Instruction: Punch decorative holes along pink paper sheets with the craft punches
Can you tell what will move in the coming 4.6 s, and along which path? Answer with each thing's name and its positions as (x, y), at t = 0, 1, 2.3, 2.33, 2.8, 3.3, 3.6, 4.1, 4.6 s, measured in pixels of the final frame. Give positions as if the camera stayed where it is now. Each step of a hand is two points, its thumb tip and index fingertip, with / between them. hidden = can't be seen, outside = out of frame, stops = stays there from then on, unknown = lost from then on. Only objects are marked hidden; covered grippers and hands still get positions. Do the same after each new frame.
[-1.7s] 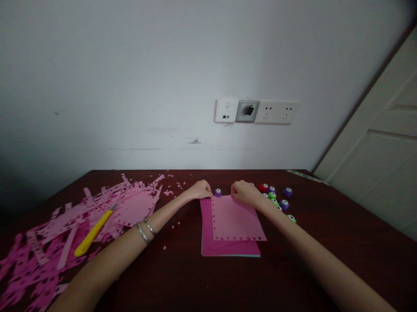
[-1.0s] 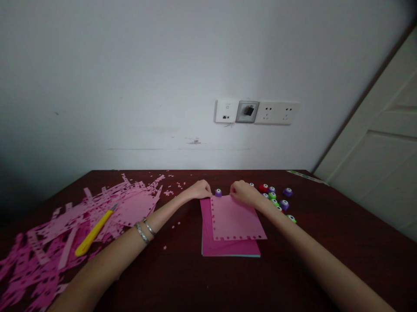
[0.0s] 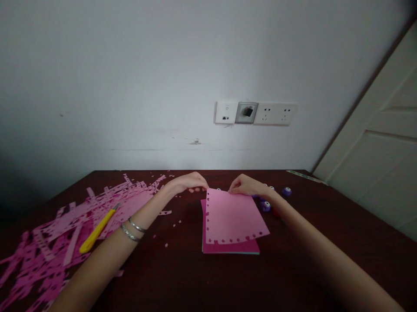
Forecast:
left hand: (208, 189)/(207, 192) (213, 197)/(212, 200) (213, 197)/(211, 198) (213, 197)/(211, 198) (212, 195)/(212, 197) stops

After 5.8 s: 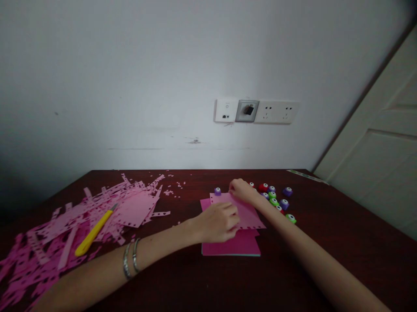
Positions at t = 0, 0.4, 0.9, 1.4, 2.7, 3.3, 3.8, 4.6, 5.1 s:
left hand: (239, 231)/(234, 226) (240, 234)/(237, 226) (209, 179)/(217, 178) (202, 179)/(208, 177) (215, 203)/(208, 198) (213, 181)/(208, 186) (223, 185)/(212, 191) (225, 188)/(213, 195) (220, 202)/(218, 199)
right hand: (234, 190)/(231, 192) (234, 190)/(230, 193) (233, 189)/(231, 191) (235, 183)/(234, 185) (224, 194)/(220, 191) (220, 185)/(225, 189) (214, 190)/(226, 195) (213, 193)/(224, 194) (217, 188)/(225, 192)

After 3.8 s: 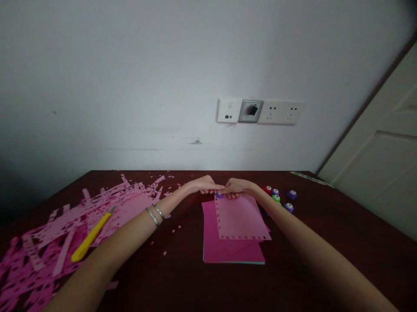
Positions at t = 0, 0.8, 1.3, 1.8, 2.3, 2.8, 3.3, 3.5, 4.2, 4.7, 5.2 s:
light pink paper sheet with punched edges: (240, 218) (240, 218) (240, 218) (238, 222) (235, 227) (235, 224) (234, 225) (235, 225) (233, 225) (239, 192) (246, 164)
purple craft punch: (219, 195) (220, 195) (220, 194) (221, 193) (241, 193) (300, 245) hidden hidden hidden (308, 254) (308, 254)
left hand: (225, 188)/(214, 194) (227, 191)/(214, 198) (223, 206)/(220, 203) (232, 256)/(228, 225) (228, 262)/(224, 229) (213, 216)/(210, 198) (216, 220)/(214, 199) (214, 206)/(210, 198) (205, 199)/(206, 201) (201, 175)/(208, 186) (210, 186)/(210, 189)
right hand: (216, 193)/(228, 197) (214, 196)/(226, 197) (219, 191)/(227, 194) (223, 195)/(220, 190) (243, 198)/(242, 193) (302, 249)/(298, 239) (275, 234)/(270, 224) (251, 224)/(255, 217) (248, 224)/(247, 206) (261, 187)/(260, 188) (267, 178)/(267, 178)

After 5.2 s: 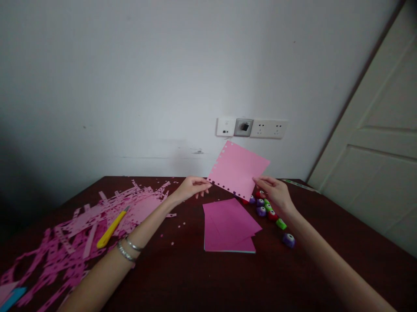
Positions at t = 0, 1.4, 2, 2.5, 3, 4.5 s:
light pink paper sheet with punched edges: (238, 169) (226, 181) (232, 220) (229, 220) (230, 220) (221, 206)
stack of magenta paper sheets: (229, 226) (229, 226) (229, 226) (229, 226) (230, 246) (196, 204)
left hand: (210, 186)/(211, 189) (219, 198)/(217, 203) (206, 212)/(203, 213) (218, 217)/(210, 204) (219, 205)/(211, 205) (211, 207)/(210, 198)
right hand: (254, 180)/(256, 180) (238, 192)/(239, 192) (247, 224)/(253, 227) (239, 222)/(244, 215) (239, 222)/(244, 217) (233, 214)/(232, 204)

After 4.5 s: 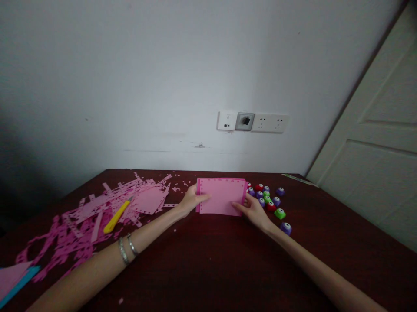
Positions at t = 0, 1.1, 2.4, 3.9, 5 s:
light pink paper sheet with punched edges: (222, 197) (224, 224) (228, 232) stops
left hand: (212, 197)/(210, 189) (209, 224)/(208, 198) (215, 204)/(229, 201) (223, 201)/(222, 199) (218, 194)/(220, 196)
right hand: (233, 203)/(232, 195) (238, 223)/(237, 205) (243, 205)/(246, 212) (226, 201)/(225, 201) (227, 193)/(224, 196)

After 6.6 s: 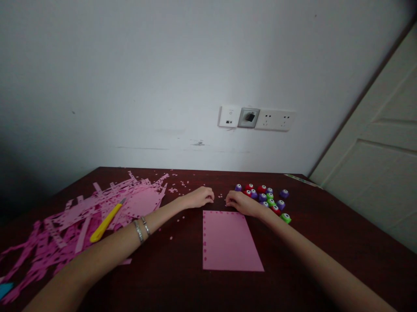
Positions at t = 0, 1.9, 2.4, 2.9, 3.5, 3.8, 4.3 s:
left hand: (213, 201)/(214, 203) (214, 203)/(225, 200) (188, 182)/(189, 181) (220, 194)/(221, 194) (219, 194)/(221, 196) (220, 194)/(222, 197) (191, 174)/(193, 175)
right hand: (227, 203)/(228, 206) (241, 202)/(233, 206) (227, 205)/(225, 204) (232, 198)/(230, 201) (230, 202)/(229, 206) (235, 204)/(229, 206) (231, 194)/(229, 198)

